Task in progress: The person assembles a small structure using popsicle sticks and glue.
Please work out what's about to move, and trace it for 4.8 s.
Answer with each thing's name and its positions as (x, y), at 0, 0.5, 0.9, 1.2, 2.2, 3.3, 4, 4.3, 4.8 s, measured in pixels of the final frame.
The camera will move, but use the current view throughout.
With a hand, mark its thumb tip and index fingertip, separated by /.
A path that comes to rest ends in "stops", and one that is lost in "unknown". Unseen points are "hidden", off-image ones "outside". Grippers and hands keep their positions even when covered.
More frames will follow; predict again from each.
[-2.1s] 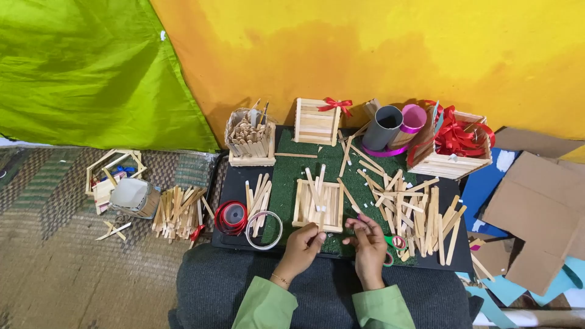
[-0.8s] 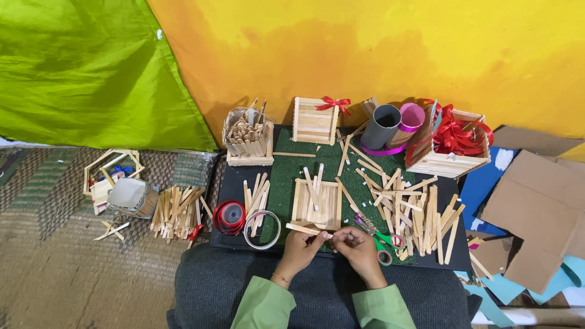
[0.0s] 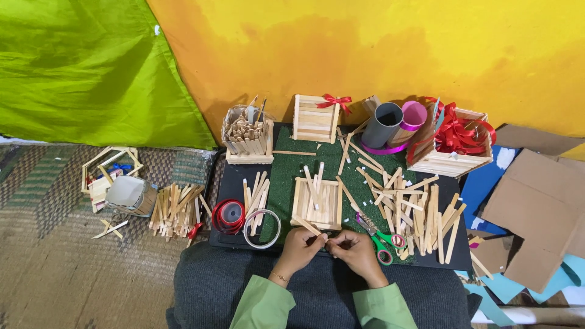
wooden popsicle stick: (310, 228) (311, 228) (310, 228) (310, 228) (312, 231) (312, 235) (312, 238) (304, 234) (319, 199)
wooden popsicle stick with white tape: (311, 186) (311, 186) (311, 186) (311, 186) (311, 186) (311, 183) (354, 180) (354, 187) (354, 187)
wooden popsicle stick with white tape: (319, 183) (319, 183) (319, 183) (319, 183) (319, 183) (319, 180) (357, 177) (356, 187) (356, 187)
wooden popsicle stick with white tape: (312, 199) (312, 199) (312, 199) (312, 199) (312, 199) (316, 189) (357, 184) hidden hidden
left hand: (322, 238)/(320, 242) (325, 239)/(321, 244) (325, 238)/(321, 244) (324, 239)/(320, 245) (324, 241)/(321, 246) (326, 247)/(324, 249) (325, 245)/(322, 249) (319, 237)/(324, 240) (301, 205)/(298, 195)
right hand: (331, 248)/(332, 248) (331, 247)/(334, 249) (334, 245)/(334, 244) (331, 248)/(332, 247) (331, 250)/(334, 250) (318, 199)/(329, 182) (358, 195)/(364, 191) (360, 210)/(363, 203) (344, 208)/(347, 201)

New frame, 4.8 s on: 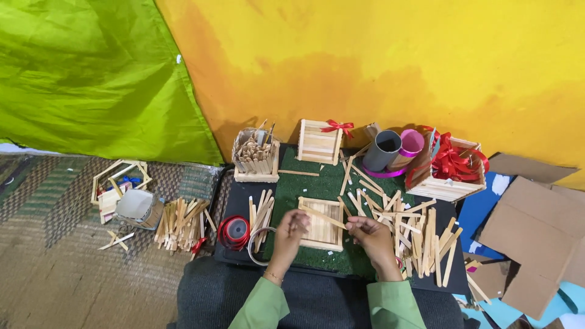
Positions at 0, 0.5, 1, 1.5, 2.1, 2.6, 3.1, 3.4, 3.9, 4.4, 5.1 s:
wooden popsicle stick: (324, 217) (324, 201) stops
wooden popsicle stick with white tape: (355, 203) hidden hidden hidden (361, 208) (361, 208) (346, 219) (325, 242) (332, 238) (334, 241) (331, 237)
left hand: (306, 221)/(303, 212) (301, 201)/(302, 199) (300, 202)/(301, 201) (300, 202)/(300, 201) (300, 203)/(300, 202) (295, 209)/(296, 204) (323, 226)/(326, 220) (325, 239)/(327, 237) (326, 248)/(330, 248) stops
right hand: (347, 226)/(350, 220) (349, 207)/(352, 202) (345, 207)/(350, 206) (346, 208)/(349, 206) (367, 206)/(368, 204) (366, 223)/(371, 214) (350, 230)/(347, 226) (330, 253)/(329, 245) (339, 246)/(339, 236) (339, 253)/(340, 246) (341, 244)/(343, 235)

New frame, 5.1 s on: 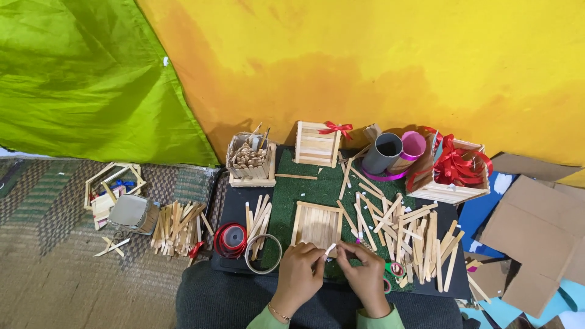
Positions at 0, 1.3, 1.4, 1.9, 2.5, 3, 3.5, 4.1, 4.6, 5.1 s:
wooden popsicle stick with white tape: (328, 251) (312, 261) (310, 253) (311, 246) (312, 245) (316, 242) (320, 217) (313, 223) (300, 231) (313, 244)
left hand: (321, 260)/(324, 257) (314, 250)/(314, 245) (312, 244)/(310, 242) (309, 238)/(308, 234) (314, 242)/(310, 236) (316, 237)/(313, 235) (320, 215)/(319, 215) (314, 219)/(310, 217) (298, 228)/(297, 226) (315, 243)/(313, 239)
right hand: (339, 251)/(341, 242) (358, 244)/(357, 249) (359, 243)/(358, 248) (350, 248)/(350, 239) (326, 269)/(325, 262) (328, 265)/(328, 259) (331, 240)/(331, 240) (335, 248)/(336, 238) (346, 247)/(347, 241) (335, 254)/(334, 254)

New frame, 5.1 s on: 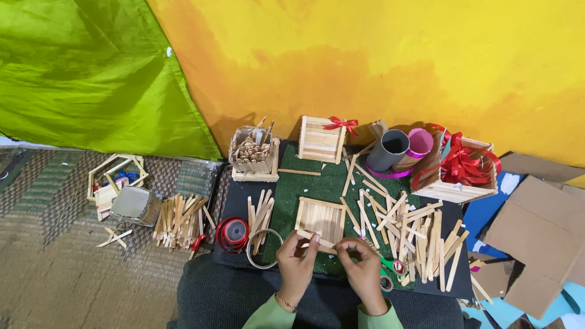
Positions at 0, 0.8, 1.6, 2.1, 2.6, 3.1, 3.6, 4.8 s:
wooden popsicle stick with white tape: (317, 239) (309, 232) (349, 231) (343, 231) stops
left hand: (319, 239)/(317, 236) (307, 240)/(309, 234) (333, 238)/(338, 230) (336, 211)/(341, 205) (339, 211)/(345, 209) stops
right hand: (338, 250)/(338, 250) (355, 254)/(358, 250) (345, 259)/(341, 257) (341, 257)/(341, 258) (340, 257)/(340, 258) (341, 256)/(341, 258) (341, 255)/(341, 257) (365, 246)/(365, 240)

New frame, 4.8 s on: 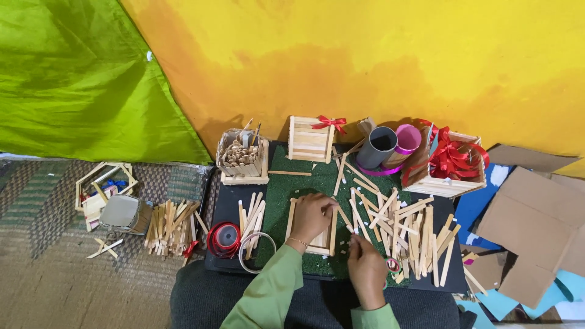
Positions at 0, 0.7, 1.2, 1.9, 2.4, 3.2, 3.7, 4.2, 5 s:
wooden popsicle stick with white tape: (354, 210) (350, 208) (334, 215) (325, 228) (331, 234) (330, 232) (328, 234) (330, 237) (333, 238)
left hand: (331, 208)/(335, 208) (331, 205)/(336, 203) (343, 223)/(338, 233) (333, 237)/(326, 252) (339, 242)/(331, 253) (339, 241)/(331, 253) (337, 239)/(333, 247) (340, 243)/(332, 255) (341, 243)/(333, 253)
right hand: (356, 243)/(356, 238) (362, 235)/(358, 232) (349, 242)/(341, 242) (336, 262)/(337, 254) (337, 262)/(339, 264) (339, 262)/(340, 259) (343, 261)/(347, 252) (340, 260)/(342, 258) (340, 260)/(345, 254)

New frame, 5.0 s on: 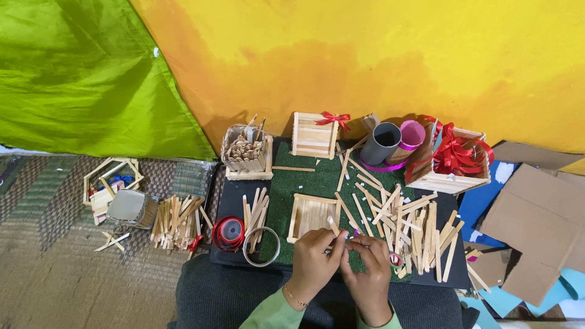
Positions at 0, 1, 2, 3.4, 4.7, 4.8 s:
wooden popsicle stick with white tape: (336, 230) (325, 227) (327, 226) (319, 230) (315, 237) (315, 238)
left hand: (344, 235)/(337, 244) (335, 232)/(337, 232) (339, 235)/(340, 238) (329, 234)/(330, 235) (325, 245)/(326, 242) (325, 246)/(324, 245)
right hand: (343, 252)/(348, 246) (358, 243)/(364, 243) (341, 254)/(340, 247) (335, 263)/(341, 249) (336, 254)/(335, 246) (334, 257)/(335, 249)

